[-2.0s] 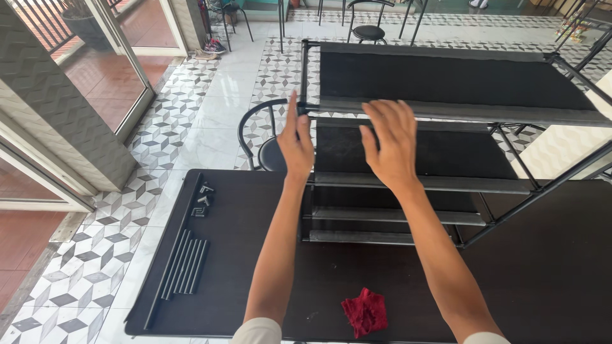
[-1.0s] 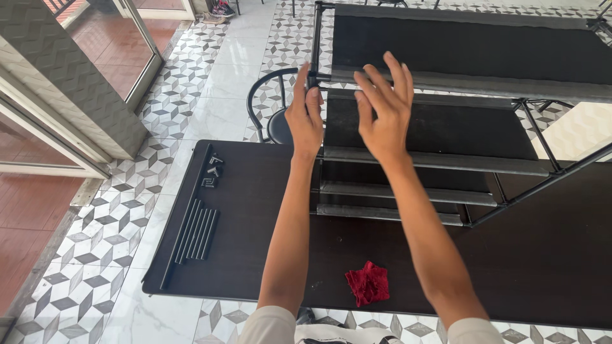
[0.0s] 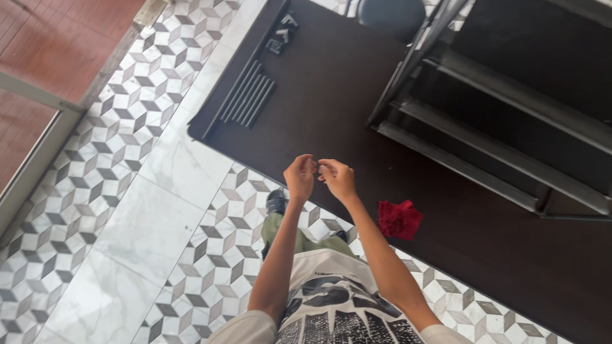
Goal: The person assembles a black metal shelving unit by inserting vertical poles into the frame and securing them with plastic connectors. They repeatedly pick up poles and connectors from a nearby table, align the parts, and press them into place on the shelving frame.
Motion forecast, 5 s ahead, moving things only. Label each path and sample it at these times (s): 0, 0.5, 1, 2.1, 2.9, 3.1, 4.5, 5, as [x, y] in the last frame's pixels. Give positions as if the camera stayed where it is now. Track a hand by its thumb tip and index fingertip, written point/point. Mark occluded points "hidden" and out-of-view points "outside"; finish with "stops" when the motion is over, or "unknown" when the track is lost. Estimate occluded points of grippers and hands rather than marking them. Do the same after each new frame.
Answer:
short black metal pole: [260, 103] [260, 103] [260, 104] [334, 98] outside outside outside outside
left hand: [309, 159]/[311, 156] [264, 130]/[264, 127] [256, 125]/[255, 114] [312, 125]/[315, 111] [422, 39]/[422, 22] [467, 4]/outside outside outside
right hand: [323, 166]/[320, 161] [294, 158]/[298, 152] [291, 154]/[294, 148] [321, 89]/[322, 82] outside outside outside outside

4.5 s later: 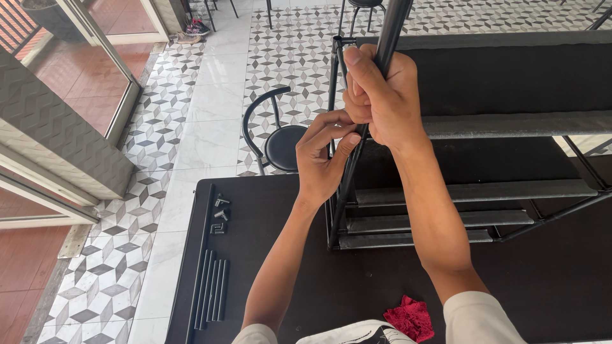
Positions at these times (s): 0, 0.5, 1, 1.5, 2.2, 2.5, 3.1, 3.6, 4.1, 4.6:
short black metal pole: [383, 57] [383, 60] [383, 69] [386, 77] [378, 73] [378, 65] [379, 77] [379, 75] [380, 70] [377, 175]
left hand: [359, 137]/[359, 129] [356, 133]/[357, 129] [355, 136]/[358, 131] [356, 136]/[359, 135] [360, 149]/[355, 132] [362, 148]/[354, 123] [366, 146]/[355, 125] [365, 147]/[356, 126] [362, 149]/[353, 124] [264, 219]/[268, 212]
right hand: [353, 55]/[372, 92] [354, 53]/[376, 89] [353, 59]/[375, 91] [355, 67]/[374, 97] [351, 66]/[368, 100] [355, 61]/[366, 95] [354, 46]/[371, 90] [354, 47]/[365, 92] [359, 51]/[362, 59] [323, 177]/[354, 152]

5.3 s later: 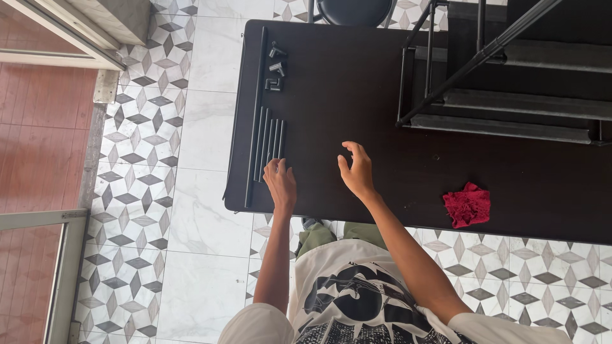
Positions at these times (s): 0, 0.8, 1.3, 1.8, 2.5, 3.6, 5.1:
short black metal pole: [281, 143] [290, 146] [296, 142] [392, 160] [529, 212] outside outside
left hand: [290, 169]/[284, 159] [292, 165]/[289, 161] [299, 158]/[291, 152] [381, 183]/[380, 172] [488, 225]/[488, 212] outside unknown
right hand: [340, 156]/[343, 143] [341, 176]/[343, 168] [354, 185]/[356, 178] [396, 181]/[388, 170] [522, 208]/[515, 188] outside outside

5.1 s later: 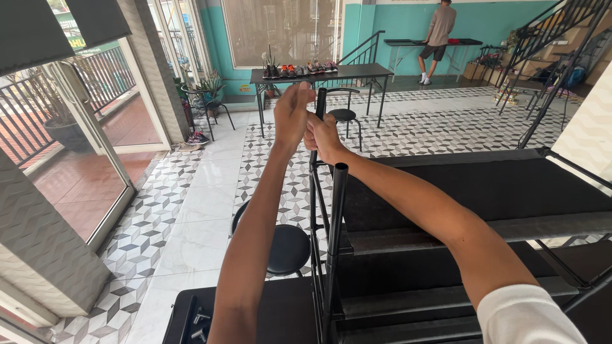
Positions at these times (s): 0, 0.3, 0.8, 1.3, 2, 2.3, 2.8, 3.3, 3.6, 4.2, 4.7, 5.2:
short black metal pole: [318, 118] [319, 119] [318, 121] [316, 124] [314, 124] [313, 125] [311, 130] [321, 156] [321, 156] [321, 156] hidden hidden
left hand: [304, 86]/[309, 85] [331, 71]/[334, 85] [322, 76]/[327, 98] [324, 81]/[328, 104] [322, 81]/[326, 104] [316, 78]/[327, 104] [312, 130]/[316, 121] [305, 171]/[307, 162] [299, 211]/[307, 204] outside outside outside
right hand: [305, 112]/[321, 129] [304, 124]/[314, 131] [305, 130]/[311, 132] [306, 135]/[317, 141] [307, 136]/[314, 143] [302, 131]/[311, 143] [304, 171]/[313, 152] [322, 174]/[336, 149] [382, 188]/[362, 180] outside outside outside

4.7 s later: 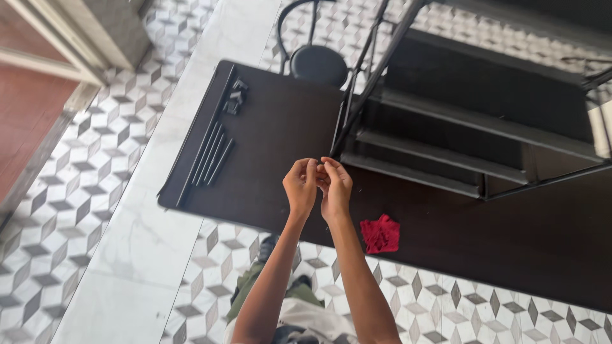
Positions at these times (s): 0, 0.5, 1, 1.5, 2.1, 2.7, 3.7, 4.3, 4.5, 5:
short black metal pole: [220, 161] [220, 161] [219, 154] [218, 156] [299, 181] [355, 218] [459, 285] [504, 305] [544, 299] outside
left hand: [312, 160]/[315, 161] [244, 151]/[246, 151] [220, 147]/[214, 139] [217, 147]/[211, 148] [305, 171]/[303, 168] [371, 221]/[372, 216] [537, 311]/[519, 317] [599, 329]/[575, 337] outside outside
right hand: [329, 164]/[323, 159] [279, 172]/[273, 171] [274, 169]/[272, 170] [284, 176]/[281, 178] [304, 188]/[299, 190] [360, 232]/[346, 228] [478, 311]/[468, 302] [524, 328]/[513, 316] [560, 314]/[551, 306] outside

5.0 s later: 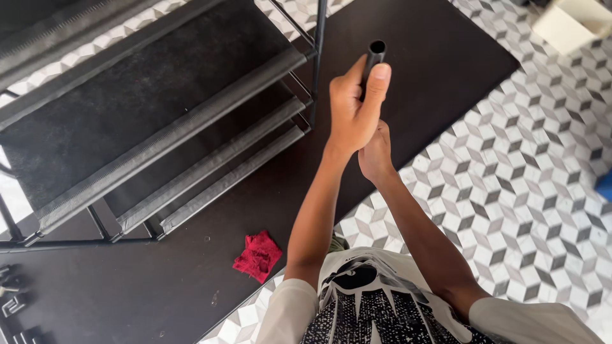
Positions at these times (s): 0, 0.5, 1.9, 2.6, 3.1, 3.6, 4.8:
short black metal pole: [368, 86] [310, 7] outside outside stops
left hand: [384, 68]/[381, 89] outside/[326, 14] outside outside outside outside outside
right hand: [361, 118]/[359, 127] [355, 26]/[340, 46] outside outside outside outside outside

